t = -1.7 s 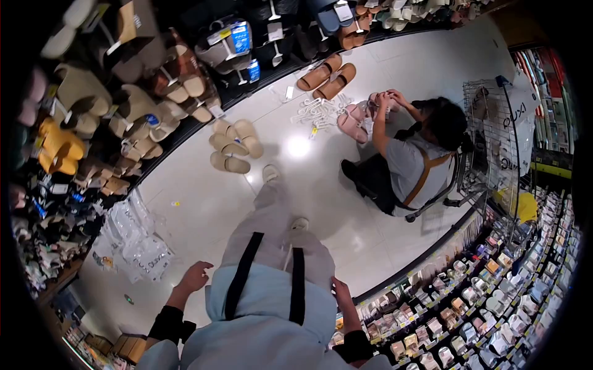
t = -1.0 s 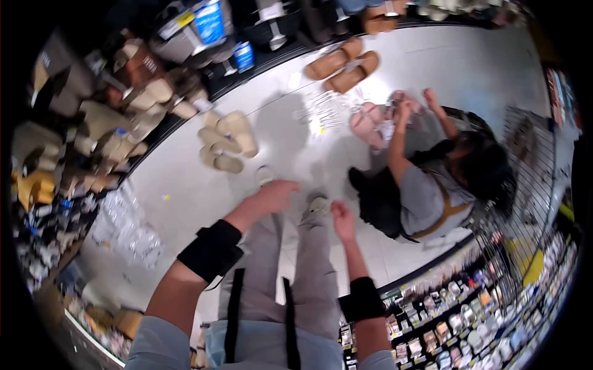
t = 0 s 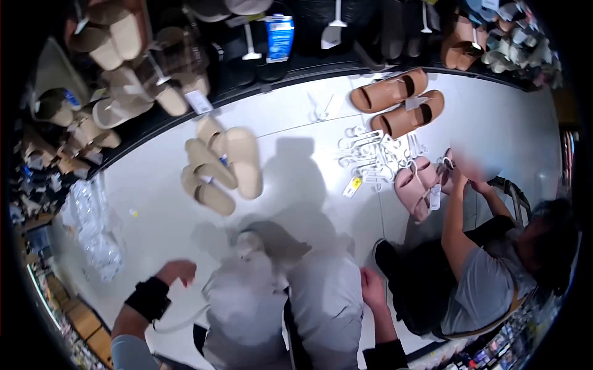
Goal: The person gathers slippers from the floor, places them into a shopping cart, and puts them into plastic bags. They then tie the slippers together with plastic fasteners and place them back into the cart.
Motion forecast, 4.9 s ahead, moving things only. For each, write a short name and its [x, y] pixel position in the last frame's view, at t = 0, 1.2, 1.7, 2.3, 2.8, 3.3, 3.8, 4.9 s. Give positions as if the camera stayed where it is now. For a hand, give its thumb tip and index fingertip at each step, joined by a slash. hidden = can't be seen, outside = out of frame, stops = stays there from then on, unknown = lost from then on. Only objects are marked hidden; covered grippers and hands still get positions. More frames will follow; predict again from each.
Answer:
left hand: [188, 281]/[186, 280] outside/[225, 354] outside/[228, 352] [274, 323]/[281, 290] outside/[180, 363] [248, 349]/[260, 344] [253, 213]/[262, 207] [285, 186]/[294, 177]
right hand: [361, 272]/[359, 271] [349, 244]/[346, 235] [364, 233]/[361, 226] [366, 225]/[364, 223] [345, 219]/[342, 223] [346, 218]/[342, 220] [336, 238]/[340, 217] [345, 248]/[344, 220]

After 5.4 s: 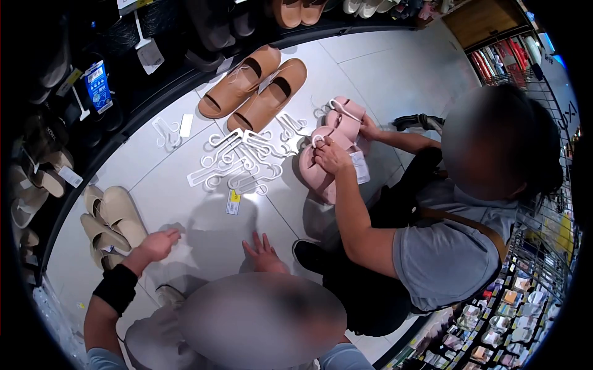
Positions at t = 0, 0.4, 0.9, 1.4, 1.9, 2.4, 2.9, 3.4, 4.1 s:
left hand: [168, 245]/[177, 236] [166, 256]/[172, 245] [127, 293]/[130, 287] [125, 281]/[124, 275] [124, 245]/[119, 235] [130, 264]/[133, 254] [144, 245]/[148, 236] [176, 263]/[170, 233] [131, 250]/[129, 243]
right hand: [261, 262]/[245, 239] [256, 262]/[244, 240] [255, 260]/[244, 239] [247, 263]/[244, 239] [241, 267]/[239, 248] [258, 289]/[251, 277] [175, 226]/[171, 216] [194, 234]/[193, 216] [193, 237]/[187, 215]

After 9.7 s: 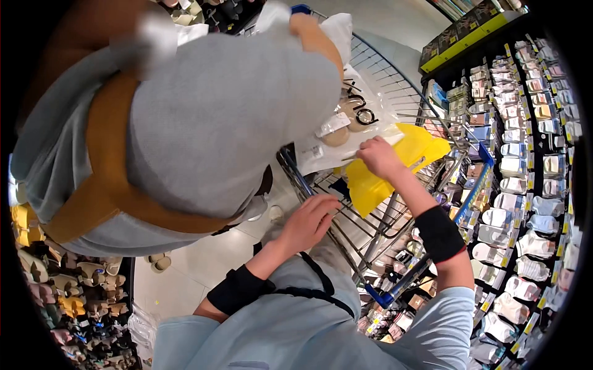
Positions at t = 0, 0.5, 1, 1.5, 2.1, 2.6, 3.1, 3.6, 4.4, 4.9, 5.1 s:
plastic bag of beige slippers: [345, 120] [372, 136] [390, 158] [444, 162] [438, 118] [436, 109] [433, 103] [427, 84] [445, 95] [478, 56] [479, 49]
left hand: [331, 216]/[338, 203] [350, 192]/[354, 178] [376, 204]/[386, 187] [404, 287]/[393, 270] [378, 288]/[366, 287] [462, 218]/[456, 217] [485, 178]/[482, 176] [452, 109]/[450, 116] [466, 108]/[465, 114] [489, 68]/[496, 81] [486, 59]/[496, 70]
right hand: [364, 159]/[363, 160] [413, 181]/[408, 173] [407, 158]/[401, 161] [462, 137]/[455, 137] [454, 94]/[448, 95] [436, 95]/[439, 101] [440, 99]/[436, 105] [439, 76]/[433, 85] [437, 72]/[439, 80] [477, 52]/[480, 63] [476, 49]/[478, 56]

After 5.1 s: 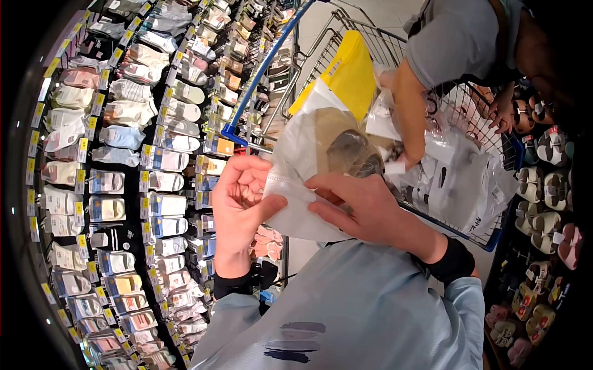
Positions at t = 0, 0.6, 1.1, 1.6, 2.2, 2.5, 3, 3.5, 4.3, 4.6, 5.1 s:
plastic bag of beige slippers: [329, 159] [324, 203] [350, 218] [385, 219] [405, 204] [388, 203] [376, 203] [405, 223] stops
clear puxi bag for pink slippers: hidden hidden [425, 140] [425, 140] [425, 140] [425, 140] [406, 141] [431, 141] [405, 144] [389, 145] [396, 160]
pink slipper: hidden hidden [420, 153] [420, 153] [420, 153] [420, 153] [405, 159] [415, 143] [392, 138] [383, 140] [381, 153]
pink slipper: hidden hidden [431, 126] [431, 126] [431, 126] [431, 126] [410, 132] [431, 121] [415, 130] [409, 133] [415, 148]
left hand: [284, 200]/[269, 161] [251, 221]/[246, 216] [281, 262]/[282, 251] [329, 232]/[332, 223] [349, 227]/[362, 220] [323, 209]/[334, 203] [307, 185]/[326, 186] [424, 183]/[421, 164] [373, 176]/[382, 168] [331, 155]/[336, 148] [367, 182]/[367, 179]
right hand: [312, 207]/[311, 184] [348, 249]/[351, 243] [348, 261]/[354, 257] [392, 249]/[401, 246] [379, 238]/[382, 228] [431, 212]/[432, 197] [438, 165]/[442, 169] [451, 170]/[446, 172] [396, 181]/[394, 167] [427, 185]/[427, 176] [440, 197]/[442, 189]

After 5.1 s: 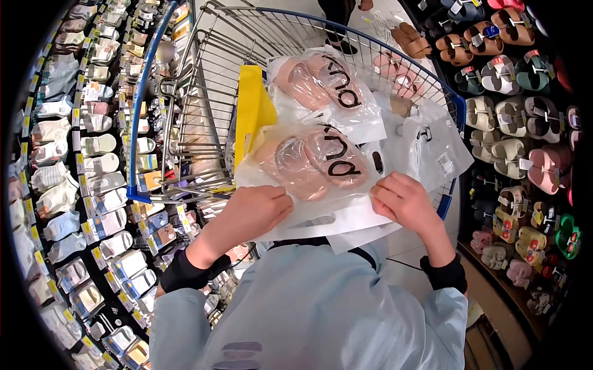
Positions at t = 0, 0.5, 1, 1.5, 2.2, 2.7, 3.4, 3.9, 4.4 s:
clear puxi bag for pink slippers: [310, 176] [340, 164] [340, 171] [349, 166] [376, 181] [412, 118] [438, 149] stops
pink slipper: [292, 169] [326, 177] [320, 162] [330, 173] [374, 234] [461, 273] [423, 212] [383, 201] [398, 202]
pink slipper: [332, 154] [365, 157] [355, 147] [353, 146] [414, 194] [496, 263] [462, 179] [414, 177] [449, 184]
left hand: [285, 209]/[284, 205] [325, 154]/[321, 153] [351, 199]/[356, 186] [300, 126]/[292, 129] [276, 118]/[274, 126] [370, 66]/[353, 71] [416, 155]/[415, 153] [352, 145]/[354, 145] [374, 188]/[385, 171]
right hand: [378, 197]/[378, 191] [358, 197]/[355, 186] [336, 159]/[352, 134] [347, 156]/[359, 135] [401, 217]/[421, 188] [471, 274]/[489, 275] [448, 209]/[471, 196] [406, 196]/[427, 181] [434, 204]/[460, 203]

